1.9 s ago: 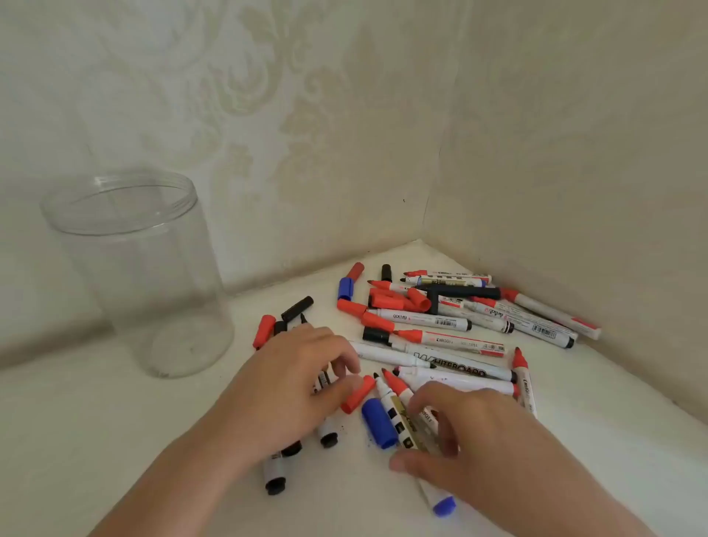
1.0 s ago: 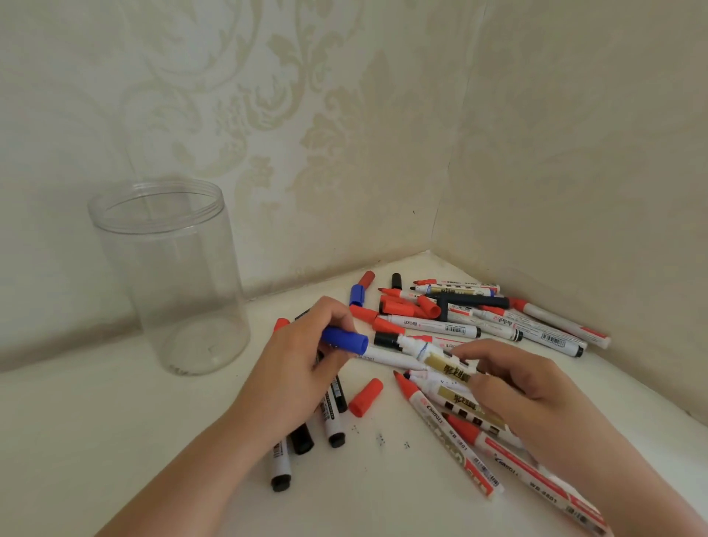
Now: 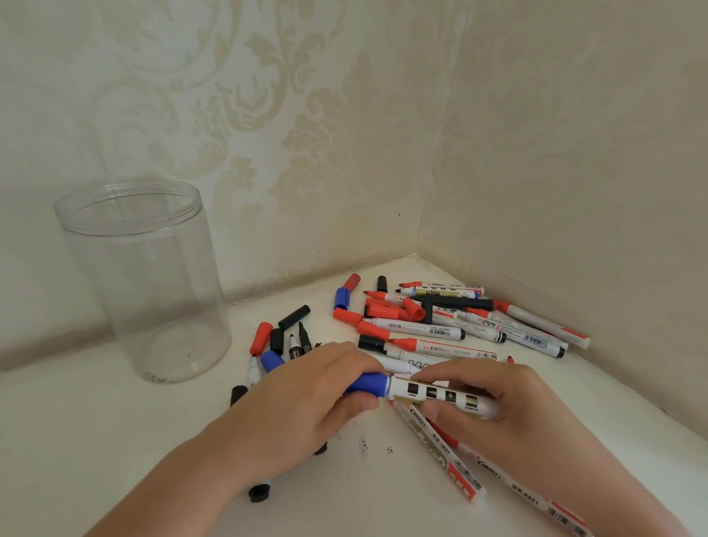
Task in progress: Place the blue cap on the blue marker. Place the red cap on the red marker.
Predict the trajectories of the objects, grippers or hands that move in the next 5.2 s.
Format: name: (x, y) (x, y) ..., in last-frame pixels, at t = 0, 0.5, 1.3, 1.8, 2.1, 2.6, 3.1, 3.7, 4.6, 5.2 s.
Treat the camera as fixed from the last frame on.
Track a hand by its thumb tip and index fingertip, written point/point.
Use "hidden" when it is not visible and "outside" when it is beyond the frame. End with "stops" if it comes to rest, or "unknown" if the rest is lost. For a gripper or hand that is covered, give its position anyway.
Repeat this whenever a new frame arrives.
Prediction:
blue marker cap: (367, 383) (380, 400) (378, 406) (338, 408) stops
blue marker with gold label: (445, 396) (420, 410) (441, 439) (381, 528) (381, 528) (381, 528) (381, 528) (381, 528) (381, 528) (387, 489)
red marker cap: (349, 402) (349, 402) (349, 402) (349, 402) (353, 394) (344, 325) (337, 335) (367, 375) (376, 429) (372, 423)
red marker with red-striped barrel: (439, 447) (439, 447) (439, 447) (439, 447) (432, 445) (430, 406) (412, 421) (413, 424) (430, 485) (425, 503)
left hand: (386, 401)/(392, 384) (387, 385)/(377, 402) (323, 350)/(337, 341) (357, 379)/(358, 372) (380, 388)/(369, 365) (345, 323)/(353, 321) (328, 319)/(351, 316) (359, 344)/(374, 359) (381, 399)/(387, 387) (400, 499)/(429, 452)
right hand: (418, 404)/(404, 389) (417, 392)/(429, 442) (432, 434)/(386, 423) (421, 432)/(414, 423) (411, 426)/(429, 419) (420, 399)/(445, 416) (408, 431)/(413, 430) (397, 417)/(400, 427) (385, 475)/(411, 473) (466, 429)/(488, 443)

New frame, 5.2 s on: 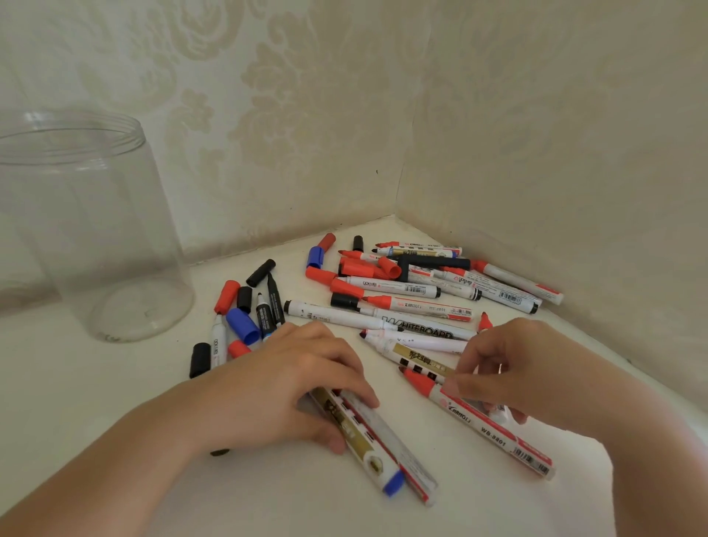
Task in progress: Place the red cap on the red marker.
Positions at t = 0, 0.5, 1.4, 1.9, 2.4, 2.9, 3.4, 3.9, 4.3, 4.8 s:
red marker with red-striped barrel: (389, 447) (363, 438) stops
red marker cap: (239, 350) (239, 350) (248, 340) (278, 325) (319, 338) (328, 334) (357, 348) (356, 333) stops
red marker with white barrel: (478, 422) (447, 409) (369, 346) (372, 359) (375, 361) (354, 351) (393, 373) hidden hidden hidden
black marker with black label: (264, 316) (264, 316) (264, 316) (264, 316) (264, 316) (264, 316) (264, 316) (264, 316) (264, 316) (283, 357)
left hand: (366, 446)/(398, 401) (337, 347)/(355, 326) (262, 340)/(271, 331) (285, 331)/(289, 312) (327, 335)/(352, 325) (330, 334)/(356, 318) (277, 297)/(300, 285) (244, 323)/(241, 323) (210, 311)/(200, 327) (249, 409)/(257, 370)
right hand: (436, 378)/(457, 391) (394, 361)/(401, 366) (361, 346)/(360, 341) (347, 363)/(339, 341) (349, 362)/(326, 346) (345, 350)/(342, 350) (378, 361)/(364, 331) (293, 435)/(285, 381) (304, 385)/(293, 364) (286, 400)/(284, 402)

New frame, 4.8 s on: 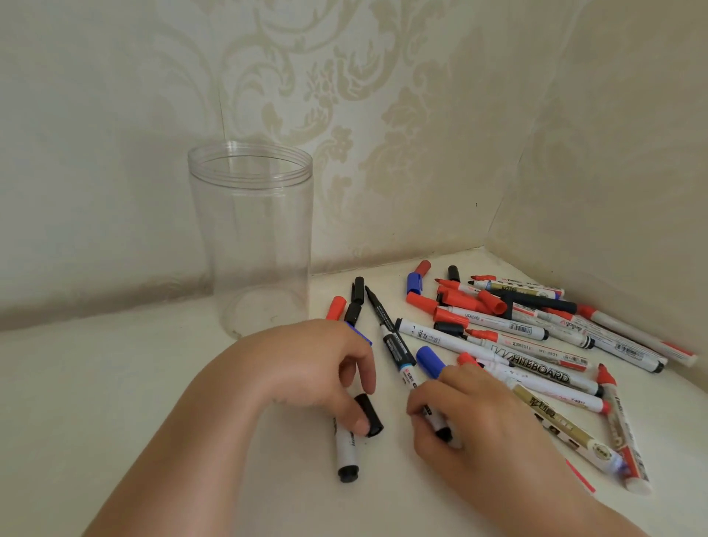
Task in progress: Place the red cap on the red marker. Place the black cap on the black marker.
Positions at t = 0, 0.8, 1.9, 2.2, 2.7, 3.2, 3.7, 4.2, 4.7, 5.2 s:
black marker cap: (368, 415) (365, 297) (372, 286) (388, 301) (392, 293) (392, 342) (397, 354) stops
black marker with black label: (412, 382) (464, 332) (465, 334) (468, 337) (462, 338) (448, 380) (452, 434) stops
black marker cap: (321, 379) (321, 379) (321, 379) (321, 379) (321, 379) (321, 379) (319, 382) (350, 350) (360, 326) (371, 318)
black whiteboard marker with white barrel: (345, 443) (345, 443) (345, 443) (345, 443) (345, 443) (345, 443) (345, 443) (403, 395) (459, 337) (463, 352)
left hand: (378, 428)/(379, 390) (377, 306)/(391, 297) (371, 277)/(389, 272) (389, 303)/(405, 291) (401, 293)/(421, 280) (353, 269)/(377, 267) (344, 360)/(313, 366) (355, 361)/(359, 341) (353, 325)/(372, 317) (369, 322)/(387, 317)
right hand: (415, 426)/(409, 427) (506, 343)/(475, 310) (506, 345)/(476, 313) (499, 344)/(472, 313) (485, 344)/(460, 343) (458, 387)/(423, 391) (374, 428)/(362, 414) (391, 447)/(397, 427) (485, 343)/(477, 345) (486, 354)/(468, 349)

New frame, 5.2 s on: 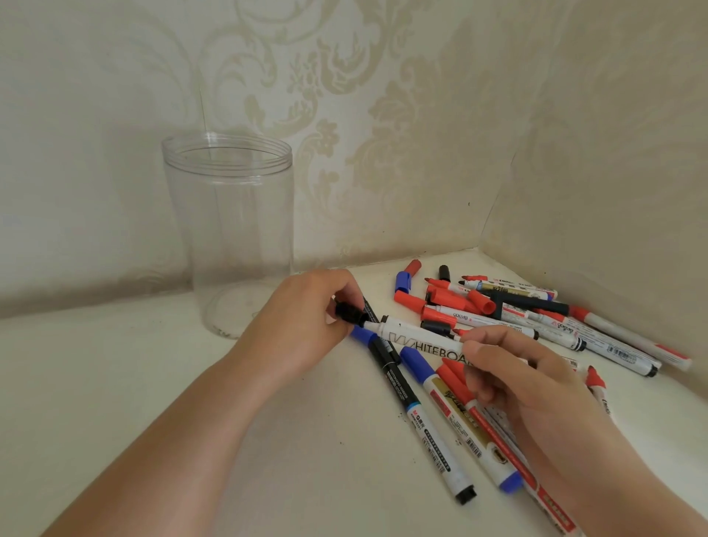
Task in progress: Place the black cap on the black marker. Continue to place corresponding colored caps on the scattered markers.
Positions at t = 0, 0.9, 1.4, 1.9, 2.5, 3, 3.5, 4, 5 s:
black marker cap: (351, 313) (364, 315) (373, 317) (362, 331) (348, 349) stops
black whiteboard marker with white barrel: (434, 345) (430, 358) (431, 360) (350, 396) (379, 434) stops
white marker with red end: (542, 391) (542, 391) (542, 391) (542, 391) (529, 384) (521, 379) (533, 326) (597, 328) (538, 309)
red marker cap: (409, 301) (409, 301) (409, 301) (409, 301) (409, 301) (409, 301) (409, 301) (413, 301) (424, 302)
left hand: (351, 319)/(367, 313) (365, 288)/(377, 314) (371, 282)/(382, 313) (333, 295)/(340, 295) (352, 306)/(358, 305) (344, 299)/(355, 302) (426, 321)/(439, 319) (455, 312)/(448, 308) (446, 306)/(450, 296)
right hand: (463, 350)/(447, 346) (425, 373)/(409, 354) (431, 362)/(418, 361) (363, 466)/(341, 444) (442, 360)/(430, 369) (494, 365)/(486, 347) (532, 330)/(515, 314) (592, 330)/(575, 309) (534, 319)/(516, 295)

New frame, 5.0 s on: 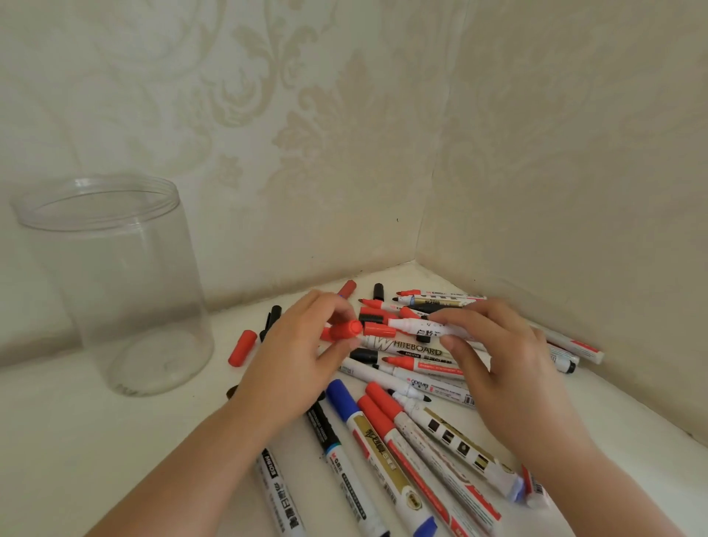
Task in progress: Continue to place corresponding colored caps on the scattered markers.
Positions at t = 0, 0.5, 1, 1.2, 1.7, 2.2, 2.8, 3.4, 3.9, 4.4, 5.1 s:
white marker with red end: (437, 330) (406, 347) (414, 352) (411, 356) (446, 352) (462, 351) (444, 418) (447, 416) (447, 416) (447, 416) hidden
red marker cap: (343, 330) (336, 325) (359, 340) (374, 347) (334, 327) (256, 292) (275, 294) (325, 321) (332, 338) (366, 352) (350, 356)
red marker with pale barrel: (431, 368) (431, 368) (431, 368) (431, 368) (431, 368) (431, 368) (431, 368) (440, 345) (412, 346) (418, 353) (401, 383)
left hand: (363, 332)/(363, 322) (334, 321)/(340, 307) (365, 337)/(378, 321) (388, 351)/(390, 332) (343, 327)/(349, 306) (268, 291)/(272, 289) (275, 302)/(293, 296) (330, 325)/(342, 302) (340, 344)/(351, 323) (379, 365)/(376, 355) (274, 314)/(306, 295)
right hand: (446, 336)/(427, 314) (420, 351)/(398, 327) (416, 351)/(398, 330) (412, 344)/(394, 329) (446, 349)/(430, 328) (460, 344)/(446, 325) (433, 375)/(430, 382) (456, 343)/(448, 334) (424, 351)/(408, 332) (419, 354)/(398, 345) (383, 372)/(366, 364)

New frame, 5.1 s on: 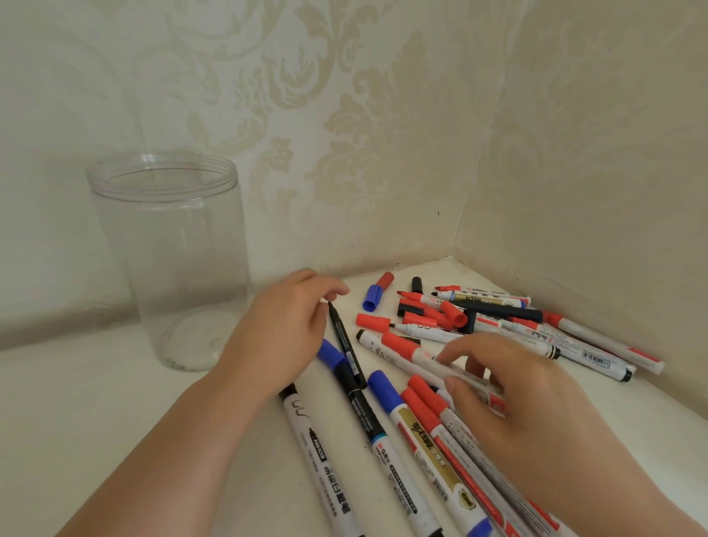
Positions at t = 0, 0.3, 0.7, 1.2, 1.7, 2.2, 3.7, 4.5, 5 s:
red marker cap: (400, 345) (380, 363) (379, 356) (379, 361) stops
red marker with pale barrel: (459, 376) (419, 396) (412, 391) (428, 405) (442, 417) stops
thin black marker: (346, 343) (346, 343) (346, 343) (337, 330) (457, 365) (457, 350) (462, 378) (372, 444) (385, 479)
thin black cap: (313, 305) (313, 305) (313, 305) (313, 305) (340, 298) (369, 291) (403, 358) (337, 402) (333, 402)
left hand: (319, 299)/(352, 283) (289, 285)/(315, 283) (289, 319)/(296, 314) (297, 308)/(298, 302) (330, 296)/(306, 285) (367, 292)/(389, 267) (418, 365)/(423, 351) (279, 300)/(332, 284) (313, 337)/(354, 325)
right hand: (439, 364)/(423, 354) (408, 388)/(404, 384) (383, 350)/(371, 351) (325, 319)/(359, 329) (428, 348)/(445, 364) (456, 351)/(471, 357) (437, 375)/(437, 368) (363, 511)/(341, 440) (551, 312)/(532, 322)

